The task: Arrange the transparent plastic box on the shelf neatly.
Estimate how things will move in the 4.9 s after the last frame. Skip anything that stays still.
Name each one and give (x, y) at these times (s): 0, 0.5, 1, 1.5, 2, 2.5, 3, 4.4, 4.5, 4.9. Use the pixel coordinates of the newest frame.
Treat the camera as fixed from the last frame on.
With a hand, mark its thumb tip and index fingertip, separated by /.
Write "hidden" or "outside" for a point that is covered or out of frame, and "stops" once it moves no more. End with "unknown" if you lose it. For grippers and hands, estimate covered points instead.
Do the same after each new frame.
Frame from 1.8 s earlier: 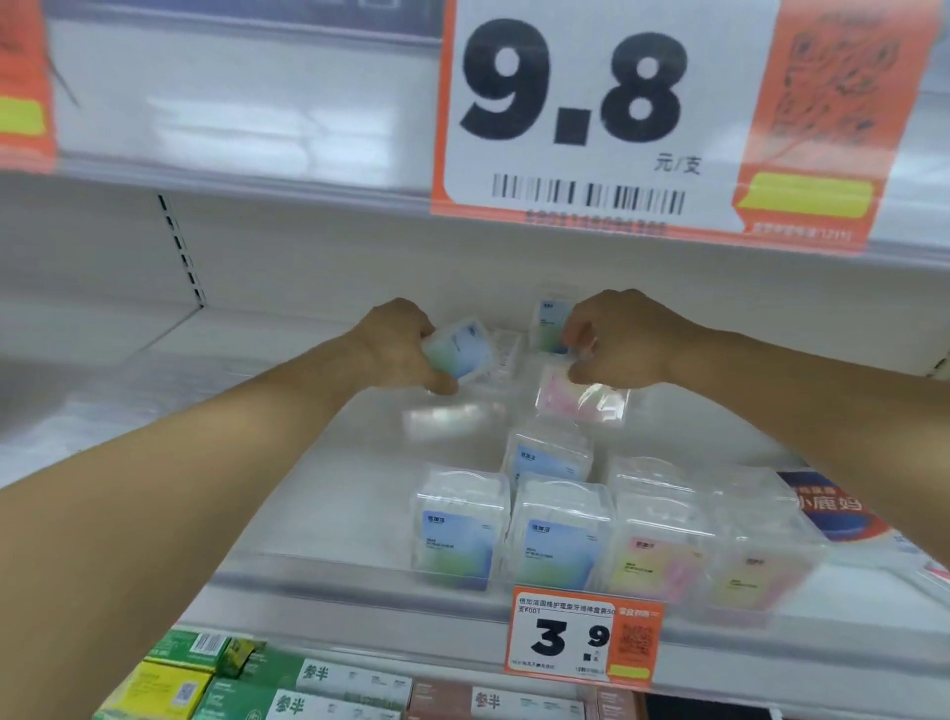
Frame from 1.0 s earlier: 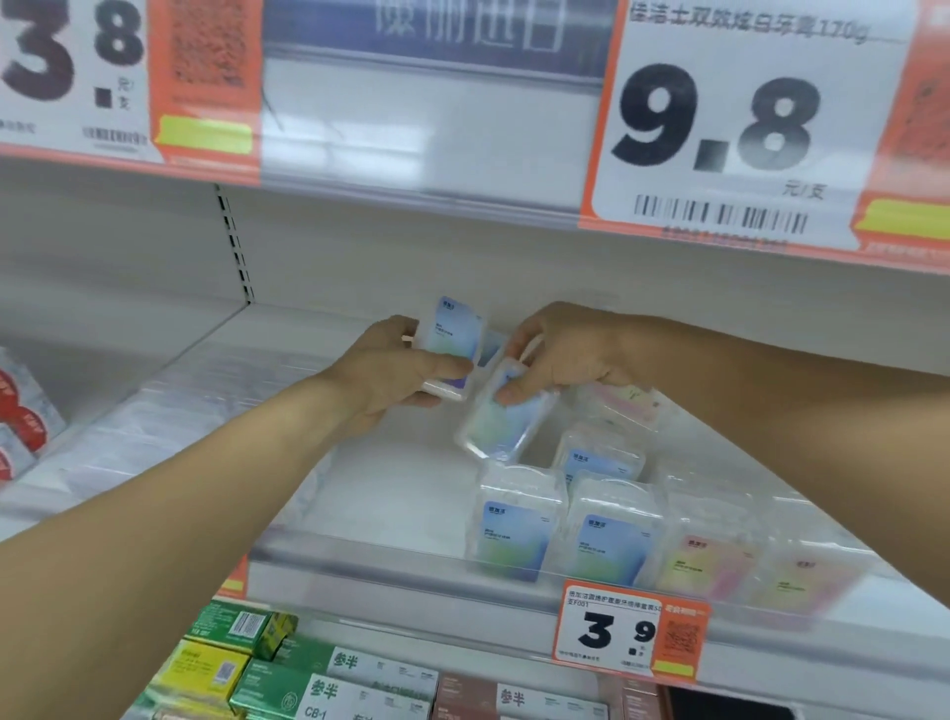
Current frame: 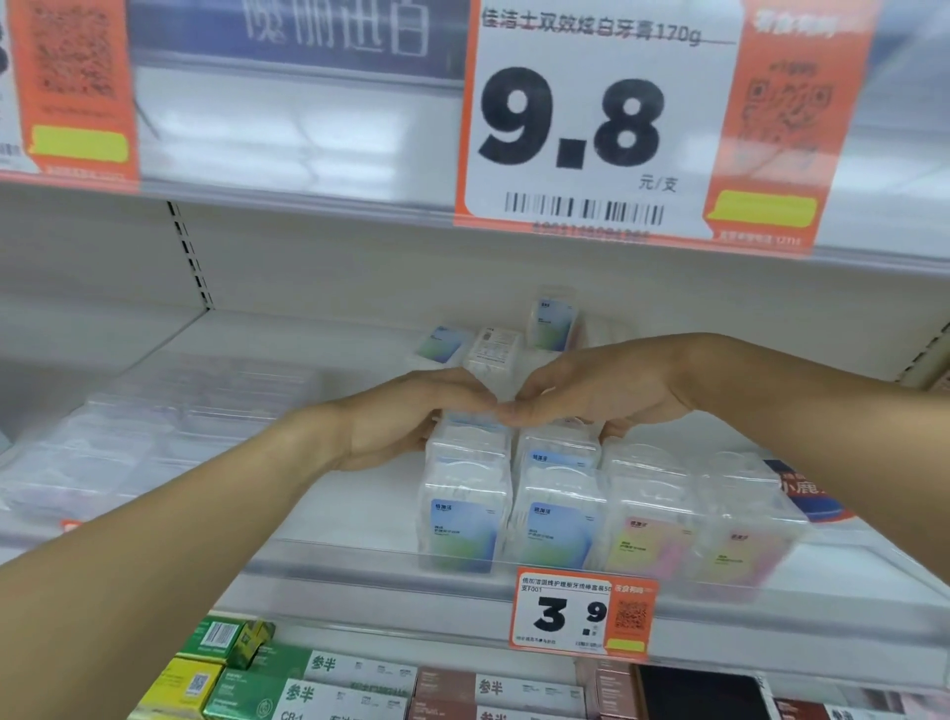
clear plastic box with blue label: (552, 321) (552, 321) (547, 322) (556, 423) stops
clear plastic box with pink label: (582, 391) (582, 391) (582, 391) (579, 391) (577, 390) (575, 389) (589, 406) (690, 369) (680, 357) (651, 359)
left hand: (494, 407)/(502, 407) (503, 421)/(509, 411) (498, 416)/(504, 409) (500, 422)/(504, 411) (502, 417)/(500, 422) (445, 346)/(450, 357) (452, 371)/(411, 343) (573, 317)/(583, 310) (577, 296)/(583, 310) (613, 279)/(572, 325)
right hand: (499, 418)/(507, 421) (549, 369)/(552, 367) (555, 317)/(561, 285) (545, 413)/(540, 418) (540, 410)/(541, 437) (573, 390)/(575, 366) (581, 445)/(588, 400) (705, 353)/(710, 350) (699, 344)/(704, 339) (661, 346)/(661, 331)

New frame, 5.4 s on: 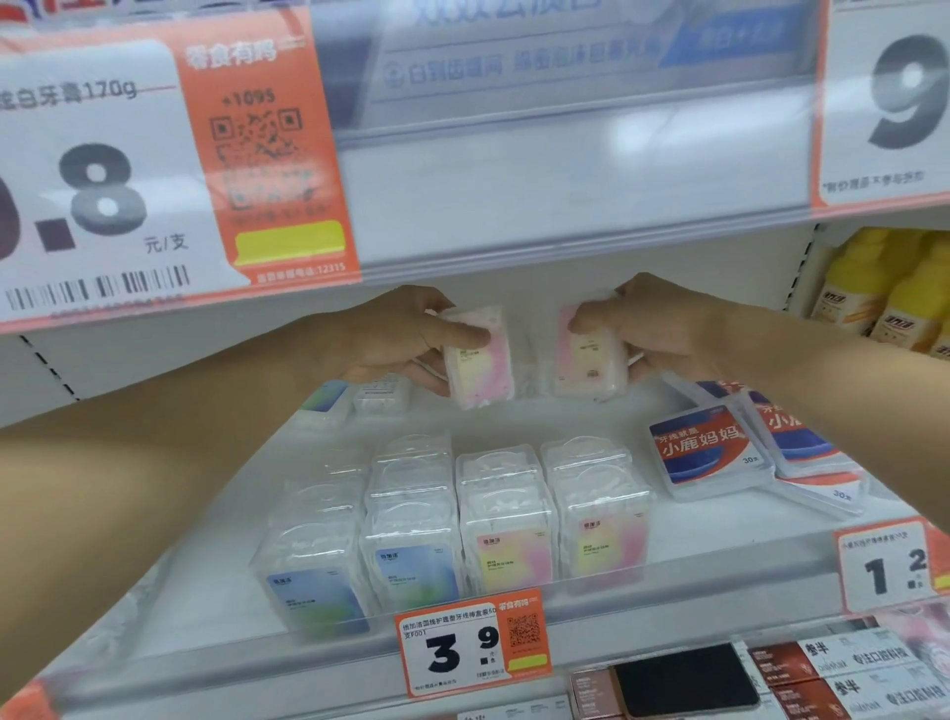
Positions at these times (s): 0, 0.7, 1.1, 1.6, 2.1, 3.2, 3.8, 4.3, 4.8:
clear plastic box with pink label: (588, 350) (565, 382) (562, 418) (572, 424) stops
clear plastic box with pink label: (478, 356) (487, 398) (487, 426) (490, 434) stops
clear plastic box with pink label: hidden hidden (512, 360) (512, 360) (512, 360) (425, 358) (468, 391) (477, 400) (484, 410)
clear plastic box with pink label: hidden hidden (550, 365) (550, 365) (550, 365) (535, 334) (544, 388) (545, 390) (559, 402)
left hand: (484, 343)/(471, 334) (488, 392)/(504, 370) (523, 398)/(514, 427) (523, 427)/(491, 456) (493, 399)/(478, 427) (436, 337)/(428, 325) (458, 361)/(475, 367) (482, 367)/(484, 393) (496, 394)/(489, 418)
right hand: (568, 332)/(572, 335) (569, 369)/(565, 353) (554, 399)/(542, 405) (585, 422)/(559, 433) (560, 389)/(554, 416) (539, 338)/(528, 284) (541, 368)/(531, 363) (547, 359)/(534, 377) (562, 389)/(546, 405)

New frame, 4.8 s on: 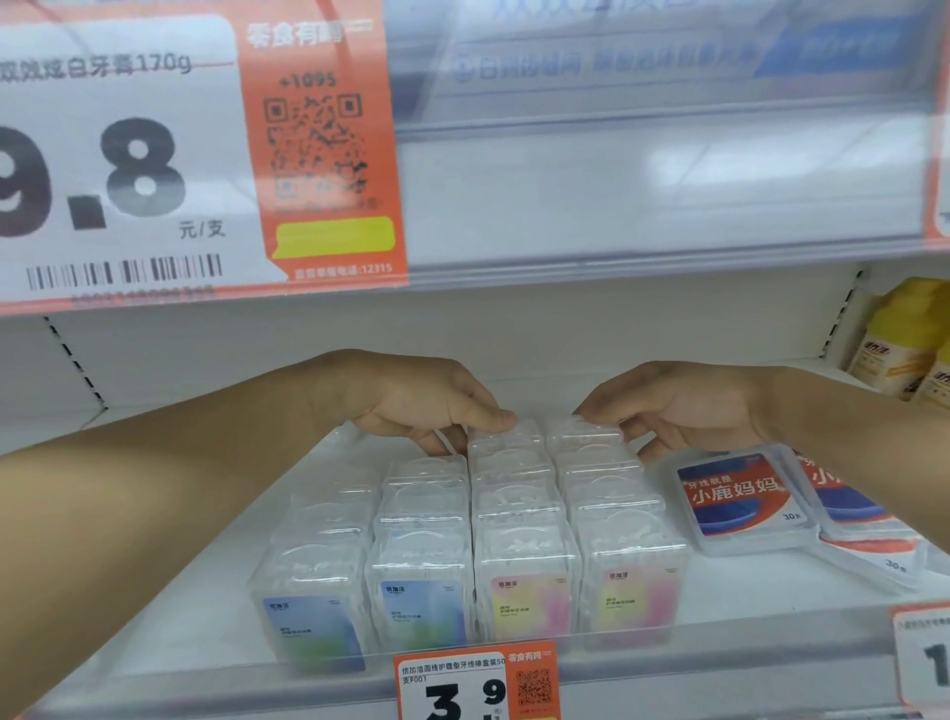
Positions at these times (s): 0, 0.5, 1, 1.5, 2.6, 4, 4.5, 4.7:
clear plastic box with blue label: (337, 418) (337, 418) (337, 418) (275, 448) (298, 451) (323, 465) (342, 454) (336, 460)
clear plastic box with blue label: (391, 410) (391, 410) (391, 410) (368, 400) (390, 430) (416, 451) stops
left hand: (518, 422)/(509, 446) (521, 426)/(515, 452) (360, 377)/(357, 367) (330, 481)/(301, 443) (323, 427)/(324, 423) (341, 454)/(366, 449) (349, 421)/(372, 441) (330, 447)/(352, 432)
right hand: (588, 422)/(569, 438) (590, 430)/(568, 442) (548, 357)/(542, 355) (366, 430)/(377, 372) (398, 392)/(403, 403) (393, 443)/(431, 464) (403, 425)/(436, 439) (491, 382)/(498, 385)

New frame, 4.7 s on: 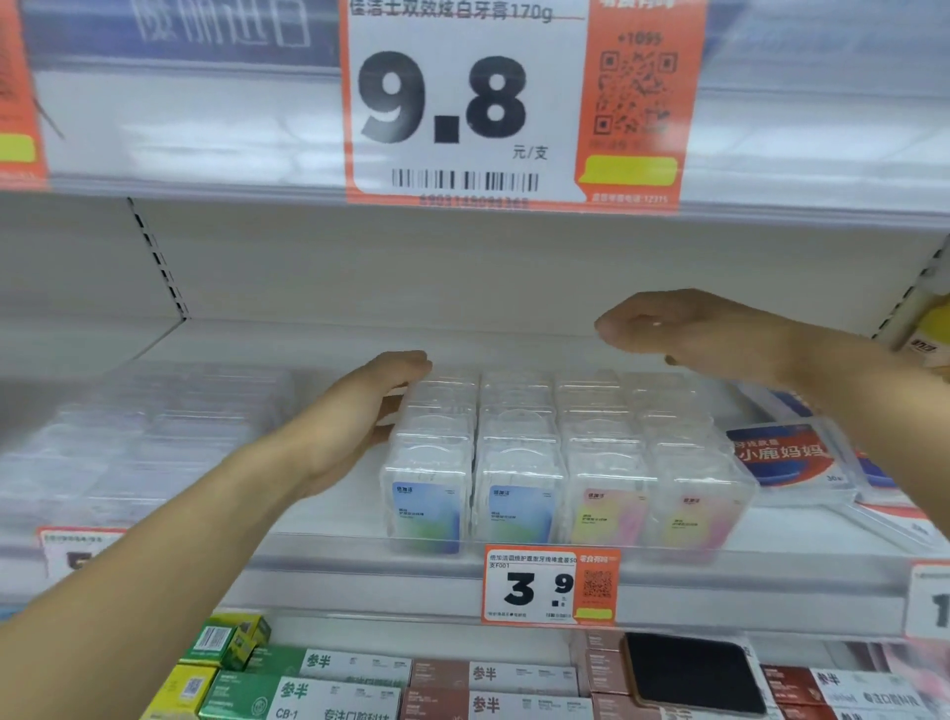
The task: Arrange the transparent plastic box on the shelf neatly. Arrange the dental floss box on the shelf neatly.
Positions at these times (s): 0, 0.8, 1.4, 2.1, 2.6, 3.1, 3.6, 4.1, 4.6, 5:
red and blue dental floss box: hidden hidden hidden (948, 490) outside (944, 503) outside (858, 492) (873, 519) (893, 521)
red and blue dental floss box: hidden hidden hidden (900, 465) (920, 439) (901, 450) (843, 424) stops
red and blue dental floss box: hidden hidden hidden (874, 429) (869, 385) stops
left hand: (437, 371)/(445, 362) (461, 413)/(439, 354) (886, 474)/(889, 462) (863, 454)/(830, 387) (888, 462)/(866, 413) (881, 490)/(850, 444) outside outside/(890, 495) outside/(949, 510) outside
right hand: (604, 326)/(590, 333) (678, 388)/(659, 341) (871, 435)/(910, 384) (944, 513)/outside outside outside outside outside outside outside

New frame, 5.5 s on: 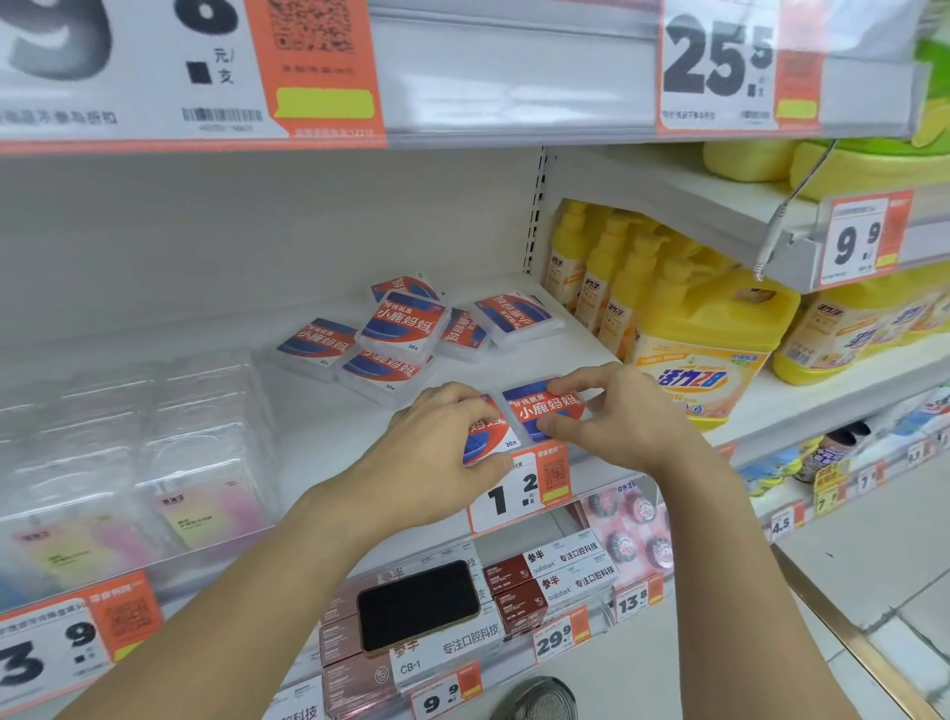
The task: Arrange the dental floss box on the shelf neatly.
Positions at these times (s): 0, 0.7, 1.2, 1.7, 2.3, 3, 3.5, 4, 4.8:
red and blue dental floss box: (404, 324) (454, 305) (441, 315) (468, 370) (436, 361) (434, 363) (426, 367) (431, 368) (441, 371)
red and blue dental floss box: (514, 315) (517, 316) (503, 317) (529, 362) (509, 351) (507, 357) stops
left hand: (516, 456)/(510, 397) (471, 305)/(451, 282) (471, 350)/(435, 281) (510, 394)/(468, 365) (451, 381)/(416, 355) (455, 386)/(438, 352) (457, 392)/(442, 358) (459, 390)/(443, 356) (457, 401)/(444, 359)
right hand: (541, 416)/(549, 387) (516, 352)/(530, 320) (490, 327)/(504, 308) (519, 345)/(549, 359) (503, 362)/(516, 340) (502, 344)/(504, 338) (511, 359)/(516, 346) (521, 372)/(519, 355) (529, 387)/(523, 356)

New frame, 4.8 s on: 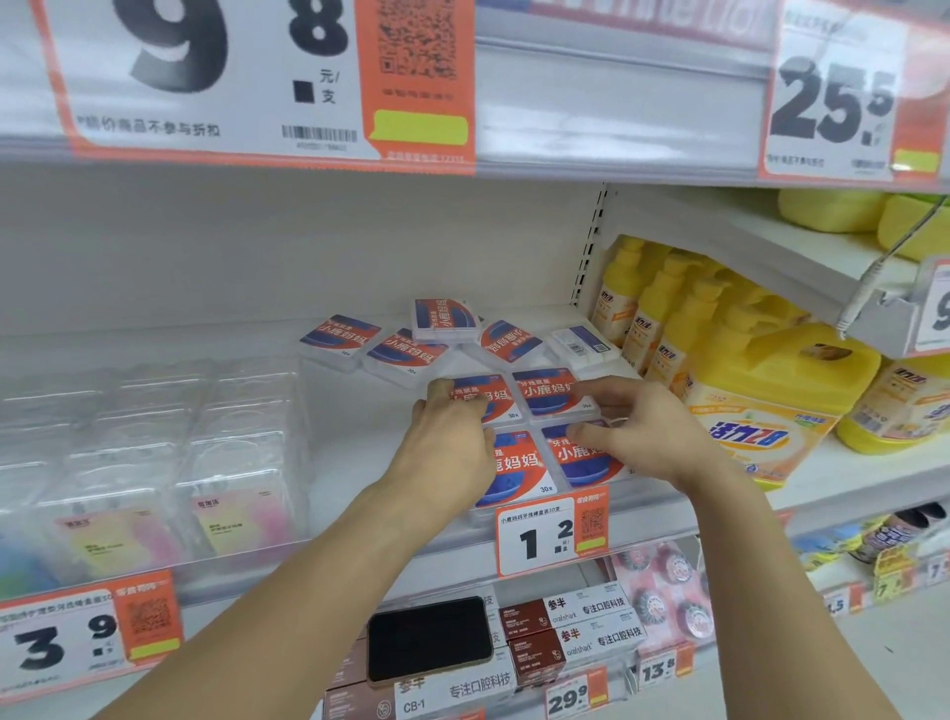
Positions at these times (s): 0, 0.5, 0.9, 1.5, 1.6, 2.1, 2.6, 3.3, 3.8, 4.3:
red and blue dental floss box: (445, 318) (445, 318) (456, 320) (451, 325) (445, 324) (478, 382) (462, 386) (464, 377) (472, 388) (486, 379)
red and blue dental floss box: (582, 344) (582, 344) (575, 340) (596, 313) (591, 310) (565, 375) (560, 379) (566, 385) (563, 381) (558, 374)
left hand: (495, 431)/(485, 385) (488, 411)/(473, 373) (453, 342)/(441, 307) (456, 358)/(441, 301) (453, 358)/(431, 289) (484, 434)/(485, 347) (475, 426)/(490, 375) (472, 400)/(472, 371) (494, 423)/(481, 386) (512, 409)/(514, 362)
right hand: (571, 424)/(567, 391) (574, 391)/(579, 363) (562, 344)/(578, 330) (588, 330)/(603, 291) (588, 328)/(615, 273) (560, 397)/(577, 380) (561, 362)/(591, 334) (545, 425)/(559, 368) (559, 411)/(569, 361) (555, 390)/(565, 355)

